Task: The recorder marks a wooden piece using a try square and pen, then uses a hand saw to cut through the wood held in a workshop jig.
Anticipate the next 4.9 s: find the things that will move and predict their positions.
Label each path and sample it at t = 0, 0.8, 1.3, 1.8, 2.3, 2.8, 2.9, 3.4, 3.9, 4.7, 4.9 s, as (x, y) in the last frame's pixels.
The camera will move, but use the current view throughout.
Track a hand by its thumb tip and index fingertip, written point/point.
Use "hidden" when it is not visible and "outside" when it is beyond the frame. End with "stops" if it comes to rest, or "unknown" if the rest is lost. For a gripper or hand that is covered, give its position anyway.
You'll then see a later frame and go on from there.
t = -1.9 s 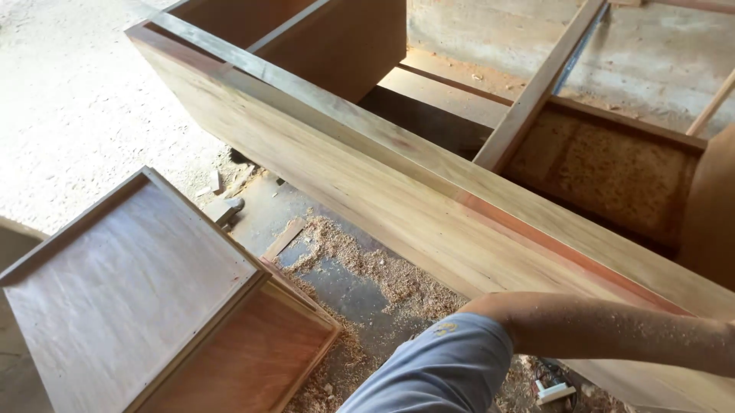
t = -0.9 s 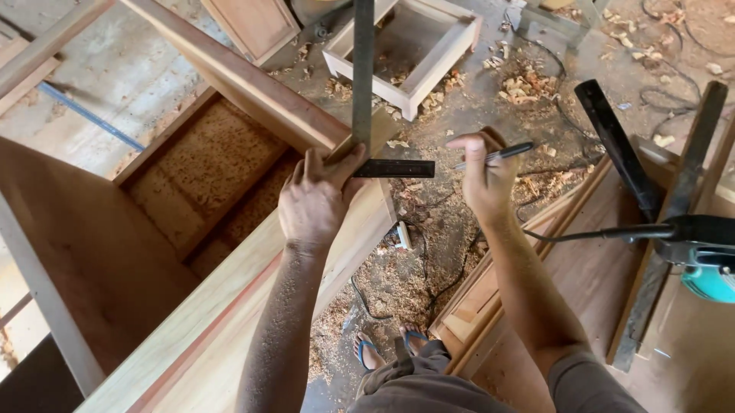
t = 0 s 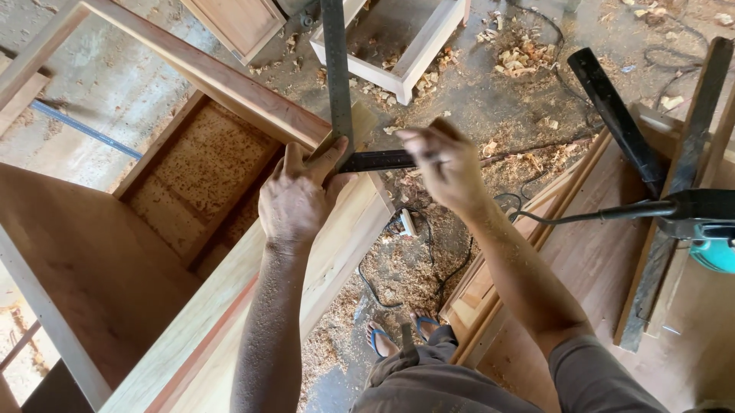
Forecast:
pen with black cap: (427, 155) (405, 144) (409, 141) (408, 141) (407, 155) (417, 132) (415, 117) (418, 95) (404, 152) (418, 130) (408, 122)
long pale wooden strip: (212, 293) (210, 290) (215, 285) (221, 279) stops
right hand: (394, 165)/(395, 141) (379, 135)/(375, 114) (377, 132)/(373, 116) (374, 131)/(370, 122) (373, 143)/(370, 138) (379, 140)/(377, 139) (380, 131)/(379, 134) (379, 108)/(378, 112) (370, 135)/(368, 127) (380, 142)/(382, 146) (387, 140)/(391, 147)

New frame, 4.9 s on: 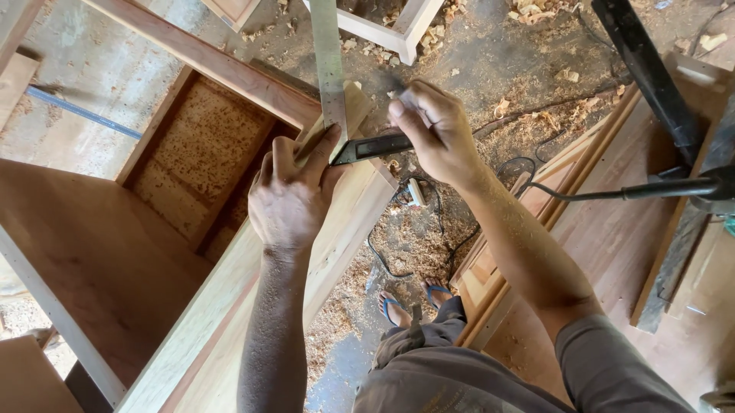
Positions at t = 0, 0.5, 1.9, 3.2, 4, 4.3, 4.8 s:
try square with black handle: (333, 98) (336, 107) (336, 177) (356, 179) (362, 183) (369, 185) (355, 171)
pen with black cap: (404, 101) (346, 167) (402, 74) (396, 94) (383, 85) (381, 89) (394, 89)
long pale wooden strip: (218, 285) (218, 299) (201, 352) (245, 294) (233, 329) (237, 329) (221, 309)
left hand: (342, 172)/(335, 127) (339, 167)/(324, 125) (287, 187)/(271, 163) (321, 194)/(309, 192) (308, 188)/(299, 184) (309, 187)/(302, 182) (318, 194)/(301, 160)
right hand: (383, 122)/(388, 130) (363, 157)/(375, 144) (386, 96)/(406, 130) (373, 131)/(371, 107) (359, 126)/(372, 129) (365, 123)/(381, 134) (384, 114)/(383, 115)

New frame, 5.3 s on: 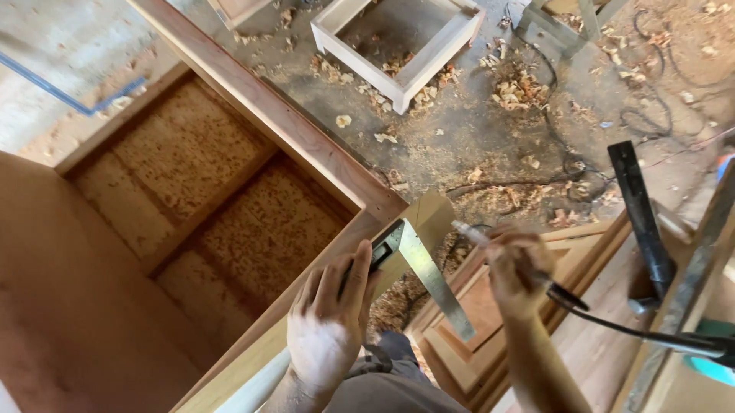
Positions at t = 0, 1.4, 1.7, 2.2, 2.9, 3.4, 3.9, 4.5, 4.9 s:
try square with black handle: (416, 252) (380, 235) (373, 239) (360, 247) (372, 249) (373, 245) (377, 243) (380, 244) (427, 246)
pen with black cap: (523, 268) (481, 276) (484, 279) (487, 285) (489, 291) (479, 313) (499, 309) (542, 310) (550, 277)
long pale wooden strip: (270, 356) (257, 309) (254, 309) (242, 308) (253, 304) (252, 301) (259, 302) (249, 311) (288, 323)
left hand: (375, 274)/(362, 243) (346, 271)/(347, 219) (345, 272)/(344, 221) (349, 274)/(341, 222) (356, 273)/(351, 223) (356, 270)/(351, 219) (355, 269)/(352, 220) (360, 269)/(358, 219) (386, 264)/(383, 222)
right hand: (507, 241)/(506, 242) (453, 251)/(457, 243) (457, 260)/(463, 247) (463, 261)/(472, 250) (467, 264)/(473, 252) (456, 277)/(460, 269) (470, 280)/(468, 270) (509, 279)/(508, 268) (525, 254)/(535, 236)

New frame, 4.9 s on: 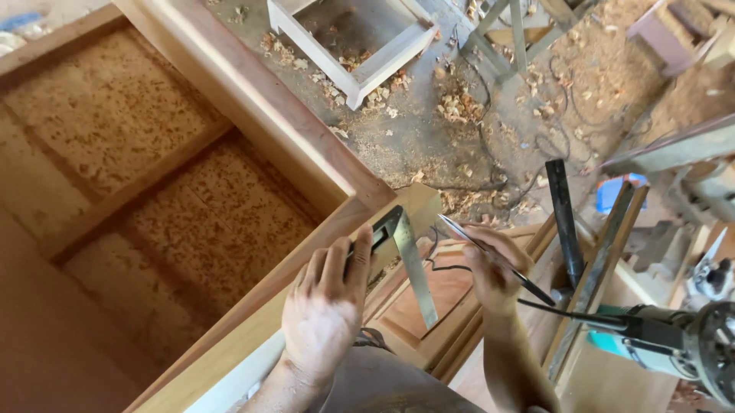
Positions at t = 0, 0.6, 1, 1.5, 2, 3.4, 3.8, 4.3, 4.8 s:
try square with black handle: (407, 243) (431, 239) (434, 238) (435, 238) (432, 238) (456, 294) (475, 273) (504, 130) (479, 128)
pen with black cap: (496, 259) (487, 250) (488, 250) (491, 251) (490, 251) (504, 300) (517, 288) (525, 137) (508, 120)
long pale wooden strip: (264, 338) (288, 348) (291, 346) (290, 347) (288, 350) (318, 299) (318, 299) (347, 285) (368, 293)
left hand: (366, 263)/(365, 223) (390, 260)/(381, 226) (391, 260)/(382, 228) (391, 258)/(383, 228) (389, 259)/(380, 227) (432, 334)/(434, 315) (403, 352)/(417, 321) outside/(122, 396) outside
right hand: (475, 242)/(482, 226) (454, 240)/(455, 222) (456, 241)/(457, 222) (457, 240)/(456, 222) (455, 239)/(456, 221) (499, 313)/(464, 323) (476, 286)/(461, 290) (516, 144)/(491, 155) (480, 142)/(480, 150)

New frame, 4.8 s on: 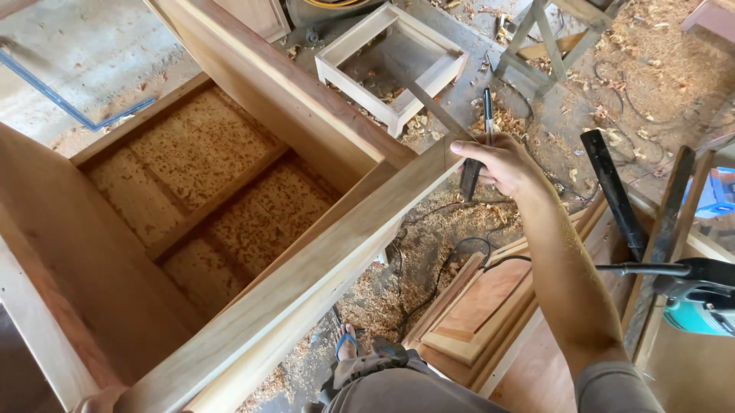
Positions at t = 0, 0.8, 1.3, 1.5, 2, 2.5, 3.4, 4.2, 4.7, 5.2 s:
try square with black handle: (457, 132) (485, 128) (390, 158) (381, 152) (399, 151) (397, 174) (406, 226) (394, 200) (394, 201) (409, 206)
pen with black cap: (488, 120) (537, 138) (446, 174) (437, 163) (478, 130) (507, 144) (430, 171) (481, 167) (462, 170) (445, 174)
long pale wooden strip: (299, 275) (271, 264) (319, 270) (439, 289) stops
left hand: (157, 385)/(108, 360) (168, 378)/(124, 357) (378, 231)/(384, 205) (389, 218)/(395, 187) (394, 211)/(412, 173) (395, 233)/(402, 193) (411, 246)/(414, 206) (389, 258)/(393, 216) (393, 259)/(392, 216) (412, 260)/(411, 217)
right hand: (459, 145)/(463, 154) (492, 148)/(472, 155) (422, 167)/(404, 183) (404, 173)/(396, 176) (454, 142)/(434, 158) (486, 154)/(477, 151) (431, 191)/(433, 187) (476, 179)/(473, 171) (457, 190)/(456, 203) (440, 197)/(440, 200)

